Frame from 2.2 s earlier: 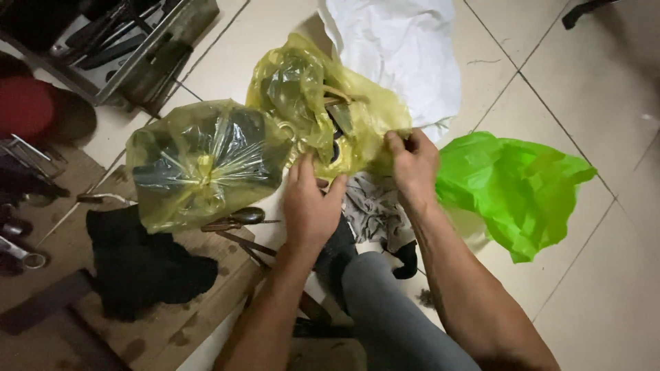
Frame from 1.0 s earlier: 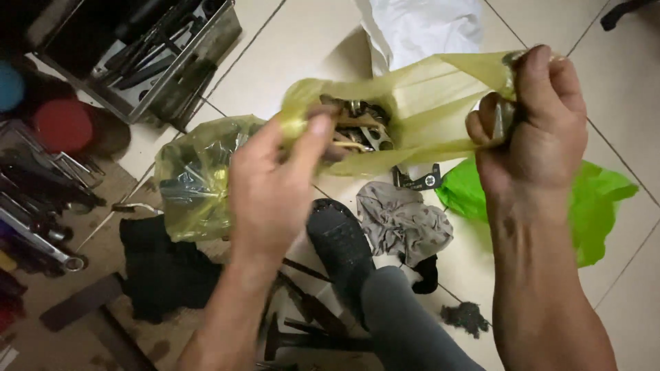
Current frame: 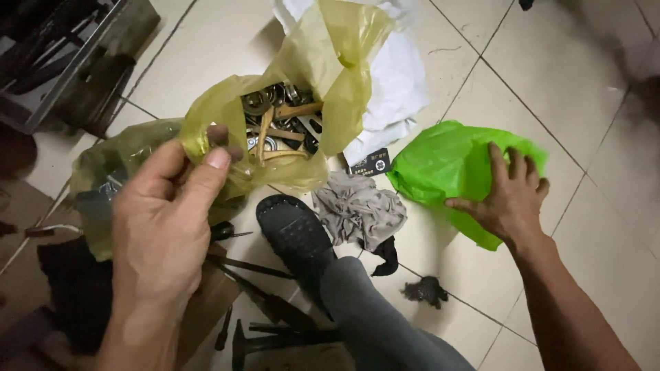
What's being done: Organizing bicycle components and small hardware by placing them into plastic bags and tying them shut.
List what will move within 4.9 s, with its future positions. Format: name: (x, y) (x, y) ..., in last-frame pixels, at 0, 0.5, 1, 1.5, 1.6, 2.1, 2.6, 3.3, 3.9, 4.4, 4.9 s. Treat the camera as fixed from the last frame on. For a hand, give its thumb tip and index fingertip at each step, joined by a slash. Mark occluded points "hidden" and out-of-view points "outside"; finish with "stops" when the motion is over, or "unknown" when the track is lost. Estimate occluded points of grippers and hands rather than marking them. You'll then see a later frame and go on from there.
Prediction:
yellow plastic bag of metal parts and tan strips: (289, 113) (287, 119) (281, 116) (281, 117) (282, 118) (285, 123) (285, 128) (268, 125) (267, 126) (268, 128) (290, 127)
green plastic bag: (459, 173) (444, 164) (472, 173) (472, 173) (472, 173) (472, 173) (478, 177) (453, 170) (440, 171) stops
small black box with white print: (369, 163) (369, 163) (370, 161) (371, 169) (375, 172) (495, 177) (515, 209) hidden hidden hidden hidden
left hand: (224, 159)/(221, 129) (224, 169)/(224, 142) (228, 170)/(225, 142) (226, 175)/(228, 150) (225, 176)/(227, 150) (228, 178)/(229, 154) (224, 182)/(222, 155) (215, 185)/(218, 160) (221, 185)/(225, 160) (204, 191)/(201, 176) (179, 155)/(188, 139)
right hand: (446, 204)/(492, 144) (466, 175)/(468, 168) (382, 180)/(387, 155) (376, 184)/(376, 161) (378, 186)/(376, 162) (474, 208)/(498, 172) (496, 225)/(512, 207) (456, 196)/(454, 193) (459, 210)/(486, 181) (290, 155)/(348, 68) (389, 147)/(381, 149)

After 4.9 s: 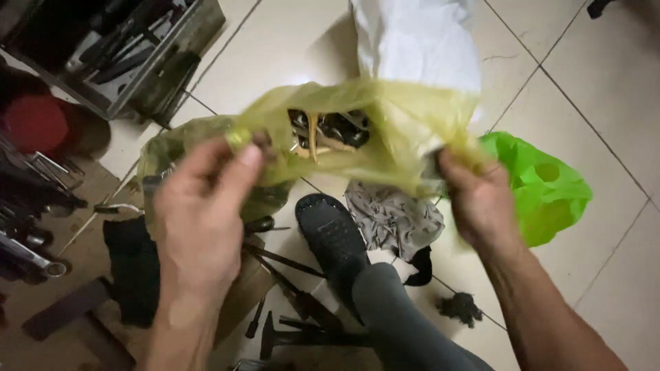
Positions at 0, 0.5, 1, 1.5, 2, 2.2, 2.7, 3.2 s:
yellow plastic bag of metal parts and tan strips: (351, 134) (368, 155) (365, 155) (354, 156) (347, 154) (346, 158) (362, 154) (381, 154)
left hand: (253, 156)/(260, 141) (282, 181)/(291, 161) (285, 185)/(285, 160) (280, 185)/(283, 161) (279, 178)/(280, 150) (277, 178)/(274, 149) (274, 141)/(276, 118) (283, 151)/(276, 115)
right hand: (444, 158)/(435, 160) (442, 192)/(466, 185) (324, 172)/(324, 171) (358, 138)/(361, 106) (347, 157)/(349, 148) (412, 151)/(442, 124) (453, 138)/(452, 155) (457, 237)/(454, 225)

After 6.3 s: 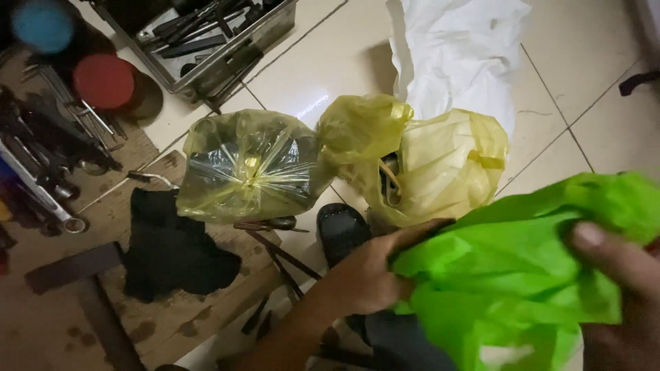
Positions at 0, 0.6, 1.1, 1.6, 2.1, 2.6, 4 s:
yellow plastic bag of metal parts and tan strips: (412, 160) (412, 160) (412, 160) (374, 141) (368, 174) (372, 150) (364, 140)
green plastic bag: (521, 268) (475, 236) (540, 214) (504, 128) (392, 107) (404, 123) (382, 163)
small black box with white print: hidden (476, 248) (450, 206) (425, 166) (402, 129) (397, 153) hidden
left hand: (438, 286)/(451, 220) (428, 281)/(432, 221) (402, 195)/(367, 160) (367, 133)/(377, 146) (345, 121)/(353, 91) (418, 187)/(386, 89) (358, 187)/(345, 180)
right hand: (523, 278)/(588, 230) (475, 282)/(487, 208) (546, 237)/(571, 188) (472, 172)/(493, 113) (402, 141)/(401, 115) (396, 173)/(399, 136) (398, 172)/(420, 149)

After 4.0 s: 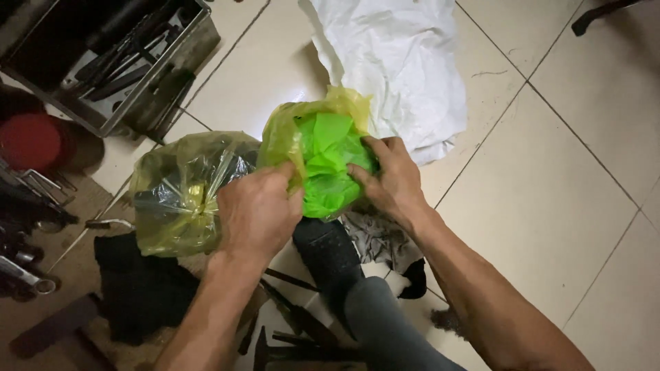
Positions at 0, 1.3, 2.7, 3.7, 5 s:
yellow plastic bag of metal parts and tan strips: (304, 144) (342, 151) (332, 148) (311, 158) (289, 159)
green plastic bag: (330, 163) (339, 140) (334, 155) (326, 153) (302, 149)
left hand: (305, 193)/(293, 189) (338, 170)/(328, 185) (287, 200)/(293, 195) (360, 146)/(372, 108) (355, 169)/(366, 142)
right hand: (348, 169)/(366, 140) (472, 163)/(462, 163) (422, 170)/(415, 167) (374, 168)/(375, 161) (358, 165)/(364, 159)

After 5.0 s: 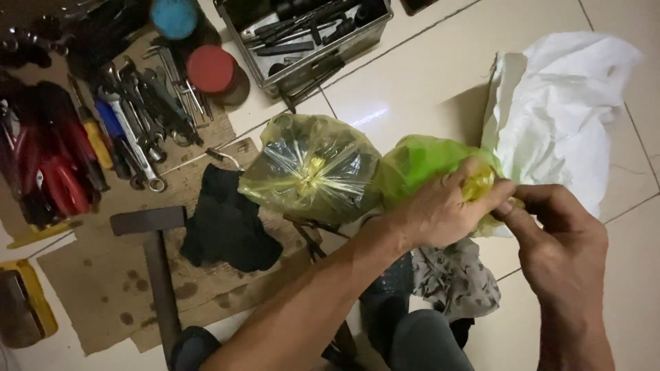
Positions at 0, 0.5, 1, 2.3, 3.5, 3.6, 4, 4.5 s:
yellow plastic bag of metal parts and tan strips: (428, 170) (470, 185) (472, 186) (456, 186) (490, 173) (489, 171) (488, 176) (479, 176)
green plastic bag: (428, 165) (462, 184) (461, 182) (445, 182) (470, 166) (468, 165) (467, 168) (463, 167)
left hand: (502, 206)/(516, 186) (493, 208)/(500, 175) (497, 161)/(484, 177) (422, 225)/(428, 222) (492, 214)/(493, 201) (482, 201)/(486, 199) (496, 190)/(495, 177) (478, 188)/(473, 182)
right hand: (497, 202)/(506, 200) (473, 217)/(534, 161) (513, 180)/(488, 168) (529, 150)/(533, 143) (497, 193)/(499, 181) (502, 195)/(503, 185) (501, 202)/(508, 189) (489, 210)/(498, 181)

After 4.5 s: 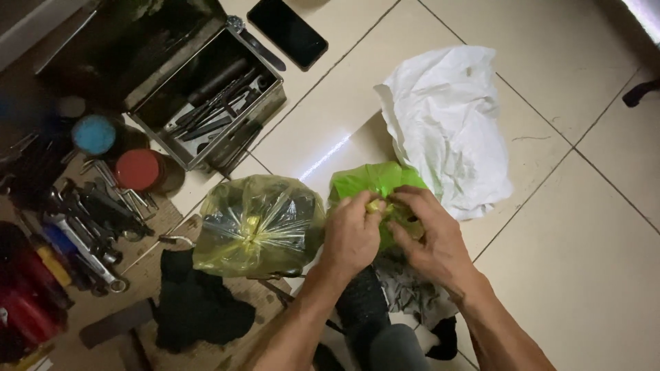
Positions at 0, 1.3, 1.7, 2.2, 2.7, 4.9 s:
yellow plastic bag of metal parts and tan strips: (376, 194) (359, 198) (356, 202) (358, 204) (361, 210) hidden
green plastic bag: (376, 185) (357, 191) (354, 195) (355, 197) (358, 203) hidden
left hand: (380, 204)/(379, 198) (371, 219)/(374, 200) (377, 233)/(371, 216) (361, 225)/(358, 225) (351, 226)/(346, 223) outside
right hand: (389, 221)/(388, 194) (379, 224)/(377, 214) (381, 220)/(385, 222) (388, 220)/(386, 215) (395, 203)/(388, 193) unknown

